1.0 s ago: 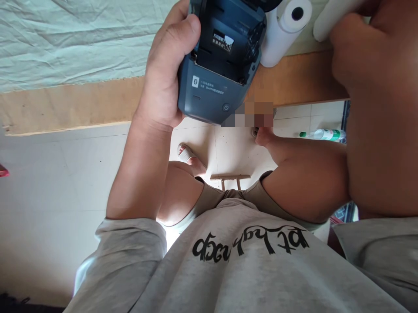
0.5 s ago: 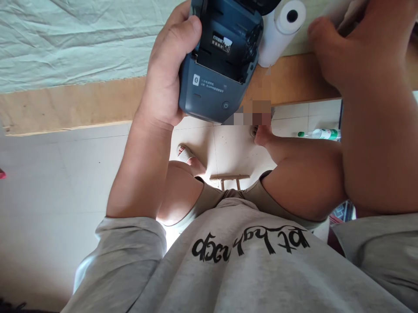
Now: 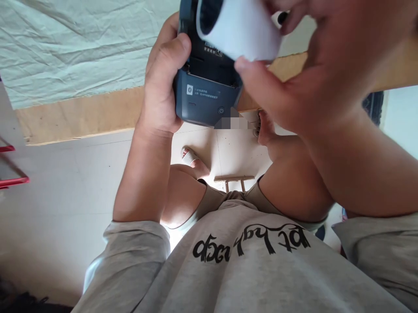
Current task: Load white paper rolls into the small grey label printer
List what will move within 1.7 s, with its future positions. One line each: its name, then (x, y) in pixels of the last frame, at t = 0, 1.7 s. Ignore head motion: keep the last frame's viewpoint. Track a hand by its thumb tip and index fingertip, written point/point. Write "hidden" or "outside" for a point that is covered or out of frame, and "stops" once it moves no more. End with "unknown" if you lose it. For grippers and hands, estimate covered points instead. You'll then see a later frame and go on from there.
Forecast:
white paper roll with wide core: (238, 28) (208, 99)
left hand: (186, 34)/(203, 22) (107, 78)/outside
right hand: (248, 34)/(255, 5) (232, 71)/(217, 28)

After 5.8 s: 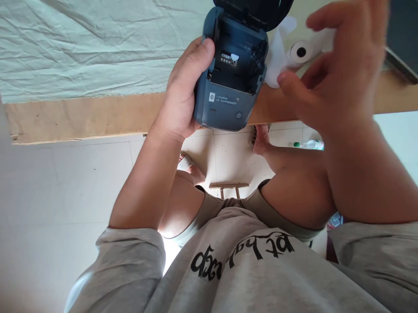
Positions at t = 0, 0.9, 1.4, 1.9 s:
white paper roll with narrow core: (291, 59) (293, 66) (293, 69) hidden
left hand: (209, 16)/(229, 53) (211, 10)/(242, 46) (221, 12)/(247, 42) (206, 23)/(223, 53)

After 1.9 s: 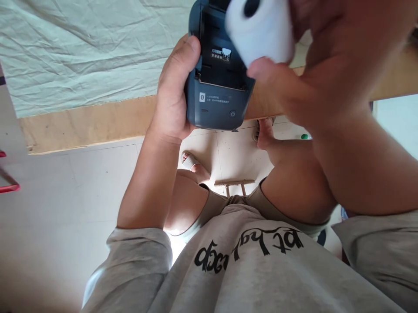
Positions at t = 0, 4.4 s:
grey label printer: (221, 70) (235, 68)
right hand: (262, 63)/outside (254, 50)/outside

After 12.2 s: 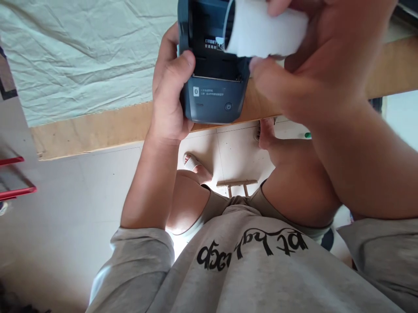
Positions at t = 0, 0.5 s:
left hand: (138, 30)/(185, 6) (186, 67)/(207, 24)
right hand: (265, 56)/(251, 16) (233, 56)/(238, 23)

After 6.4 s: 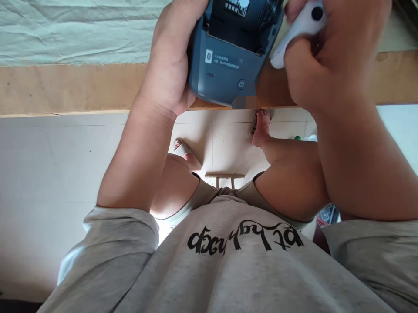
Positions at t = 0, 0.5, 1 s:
grey label printer: (234, 45) (232, 41) (230, 37)
white paper roll with narrow core: (299, 32) (289, 39) outside
right hand: (299, 50)/(282, 18) (278, 71)/(275, 33) unknown

